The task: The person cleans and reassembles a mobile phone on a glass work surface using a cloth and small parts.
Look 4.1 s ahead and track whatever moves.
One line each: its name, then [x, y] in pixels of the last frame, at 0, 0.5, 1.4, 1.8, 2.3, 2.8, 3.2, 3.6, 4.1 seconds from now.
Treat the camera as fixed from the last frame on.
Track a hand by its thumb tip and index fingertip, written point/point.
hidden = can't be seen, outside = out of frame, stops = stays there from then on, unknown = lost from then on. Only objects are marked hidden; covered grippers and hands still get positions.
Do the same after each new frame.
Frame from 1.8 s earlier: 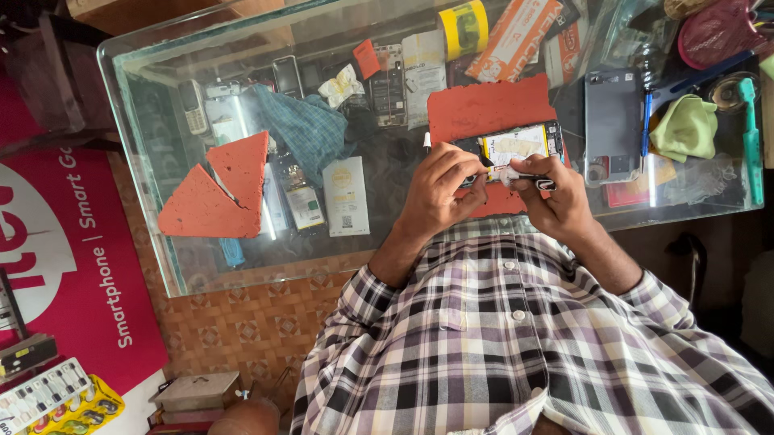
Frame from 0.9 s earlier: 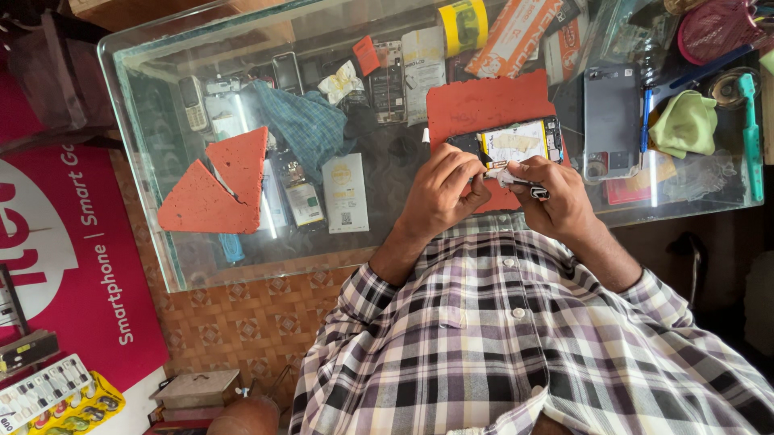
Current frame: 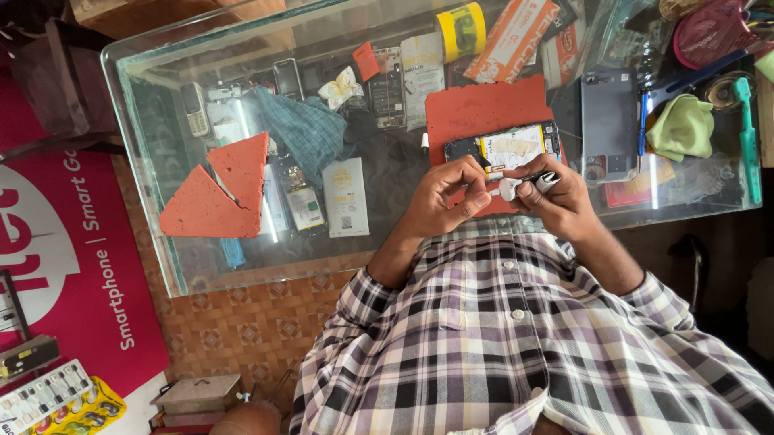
white and black glue tube: [526, 186] [523, 187] [544, 190] [522, 194] [508, 204] [543, 190] [536, 198] [526, 197] [528, 194]
left hand: [486, 197]/[478, 196] [485, 202]/[475, 204] [493, 192]/[493, 178] [483, 191]/[481, 184] [477, 198]/[473, 192] [486, 190]/[486, 182] [489, 190]/[487, 184] [484, 183]/[482, 179] [484, 182]/[485, 177]
right hand: [514, 180]/[507, 173] [514, 181]/[507, 179] [535, 183]/[537, 172] [522, 199]/[511, 177] [525, 210]/[501, 188] [534, 184]/[537, 173] [533, 195]/[524, 177] [511, 203]/[501, 198] [515, 204]/[507, 194]

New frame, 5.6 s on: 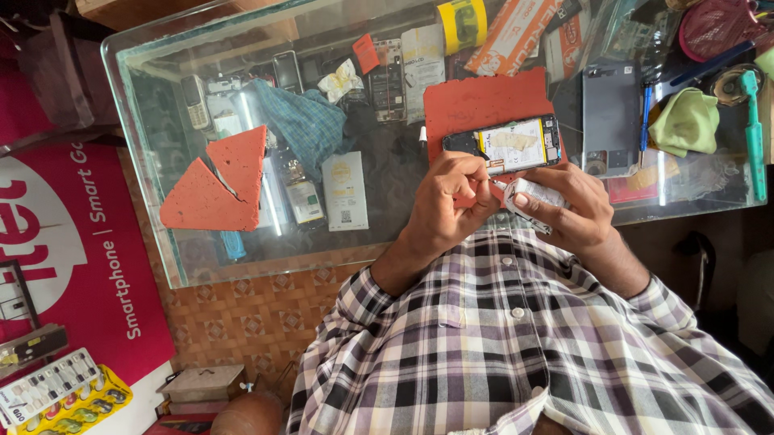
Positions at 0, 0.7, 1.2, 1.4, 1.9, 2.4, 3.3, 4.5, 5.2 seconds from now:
white and black glue tube: [535, 197] [557, 192] [542, 194] [541, 192] [545, 191] [542, 193] [539, 200] [550, 194] [542, 198]
left hand: [491, 183]/[469, 185] [500, 191]/[497, 186] [491, 186]/[487, 181] [489, 186]/[486, 180] [479, 186]/[478, 184] [491, 184]/[488, 177] [488, 200]/[479, 194] [476, 175]/[467, 189] [482, 173]/[482, 173]
right hand: [513, 205]/[514, 194] [547, 188]/[553, 170] [529, 190]/[535, 174] [529, 190]/[534, 173] [538, 187]/[531, 174] [536, 204]/[525, 183] [522, 201]/[530, 189] [532, 186]/[544, 174] [538, 204]/[534, 189]

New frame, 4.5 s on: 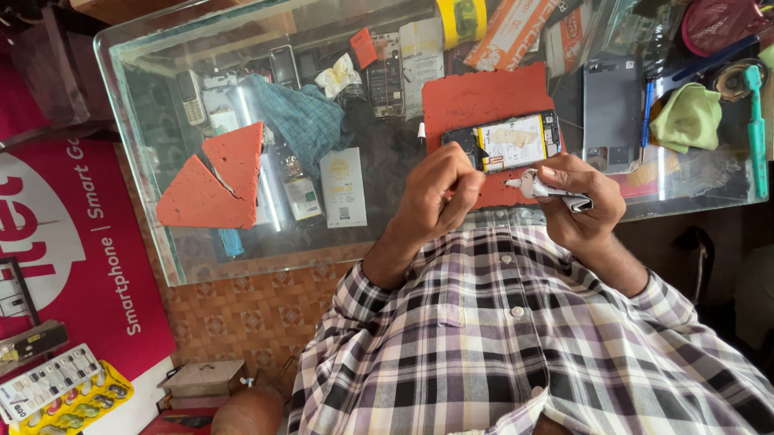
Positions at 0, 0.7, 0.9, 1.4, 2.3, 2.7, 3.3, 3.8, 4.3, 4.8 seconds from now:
white and black glue tube: [553, 191] [544, 195] [551, 194] [535, 199] [540, 198] [539, 204] [539, 197] [562, 188] [555, 193] [554, 189]
left hand: [477, 172]/[468, 186] [483, 170]/[484, 170] [485, 176]/[488, 170] [488, 182]/[483, 180] [494, 187]/[488, 197] [488, 198]/[473, 212] [483, 194]/[474, 199] [498, 190]/[499, 171] [492, 193]/[495, 184] [482, 177]/[489, 170]
right hand: [534, 183]/[547, 171] [540, 201]/[536, 186] [547, 189]/[545, 178] [525, 213]/[518, 193] [530, 194]/[531, 186] [520, 205]/[529, 189] [524, 199]/[529, 181] [550, 186]/[553, 170] [540, 190]/[548, 175] [539, 188]/[545, 173]

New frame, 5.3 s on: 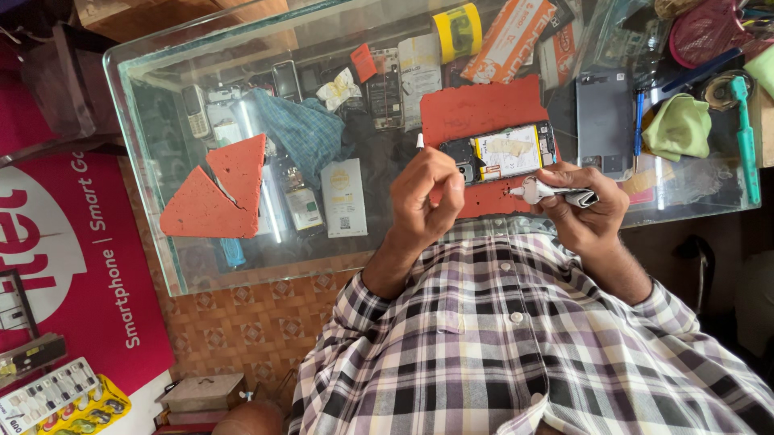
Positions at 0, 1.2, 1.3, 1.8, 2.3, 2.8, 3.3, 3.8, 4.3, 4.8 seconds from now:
white and black glue tube: [556, 193] [553, 194] [553, 195] [545, 196] [552, 193] [547, 196] [541, 196] [536, 193] [551, 162] [605, 143]
left hand: [460, 172]/[457, 179] [485, 195]/[483, 190] [489, 197]/[484, 192] [493, 194]/[484, 193] [488, 190]/[478, 189] [493, 198]/[492, 190] [490, 201]/[489, 195] [480, 194]/[472, 194] [470, 189]/[447, 136] [472, 193]/[446, 132]
right hand: [544, 192]/[545, 178] [547, 189]/[537, 183] [546, 190]/[537, 182] [538, 193]/[529, 183] [545, 189]/[536, 183] [538, 190]/[531, 183] [530, 192]/[524, 184] [526, 189]/[520, 180] [539, 156]/[537, 141] [599, 136]/[596, 132]

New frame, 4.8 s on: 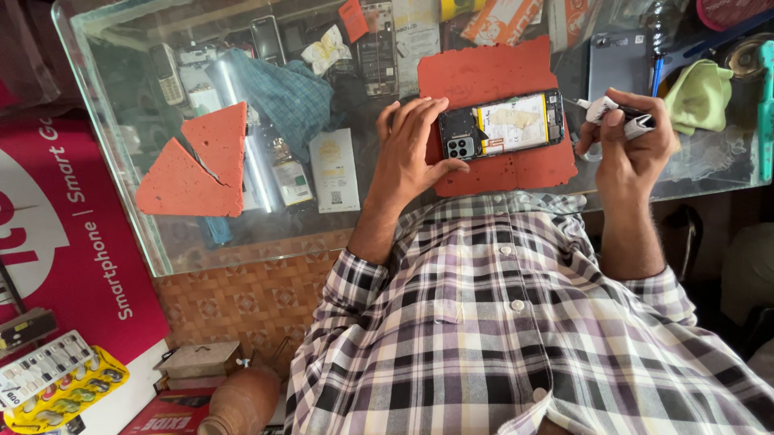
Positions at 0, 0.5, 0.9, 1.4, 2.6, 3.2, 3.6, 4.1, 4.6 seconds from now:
white and black glue tube: [618, 117] [611, 120] [555, 136] [490, 138] [522, 126] [486, 119] [467, 117] stops
left hand: [471, 171]/[444, 104] [467, 156]/[457, 145] [461, 161]/[459, 141] [451, 159]/[449, 145] [459, 158]/[456, 144] [463, 159]/[458, 142] [460, 151]/[428, 109] [461, 155]/[438, 120] [458, 155]/[437, 120]
right hand: [612, 111]/[607, 105] [606, 115]/[601, 113] [540, 124]/[537, 117] [477, 136]/[470, 120] [502, 118]/[500, 106] [469, 114]/[474, 96] [454, 111]/[464, 99] [452, 108]/[464, 98] [471, 114]/[466, 105]

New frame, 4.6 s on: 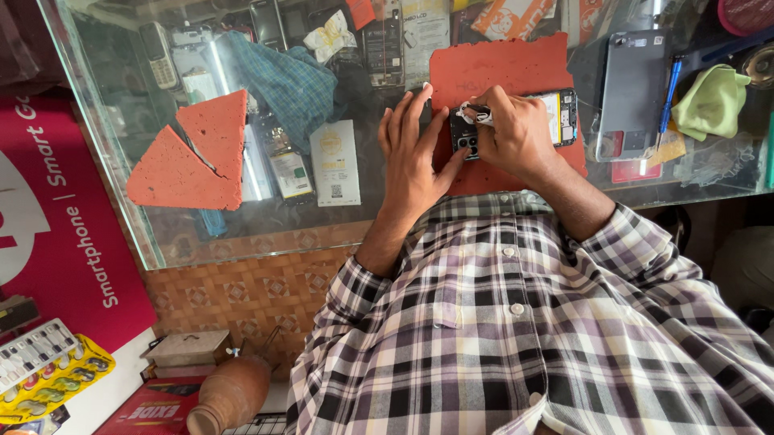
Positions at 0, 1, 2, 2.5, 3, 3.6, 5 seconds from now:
white and black glue tube: [475, 114] [517, 111] [495, 129] [496, 122] [492, 120] [500, 115] [486, 132]
left hand: [465, 152]/[445, 116] [454, 142]/[447, 116] [497, 143]/[485, 117] [502, 121]/[493, 109] [488, 124]/[496, 94] [425, 114]/[441, 86] [490, 154]/[472, 141]
right hand: [482, 111]/[478, 101] [518, 100]/[523, 92] [497, 126]/[497, 120] [493, 114]/[495, 111] [489, 128]/[493, 100] [500, 126]/[509, 112] [493, 127]/[492, 112]

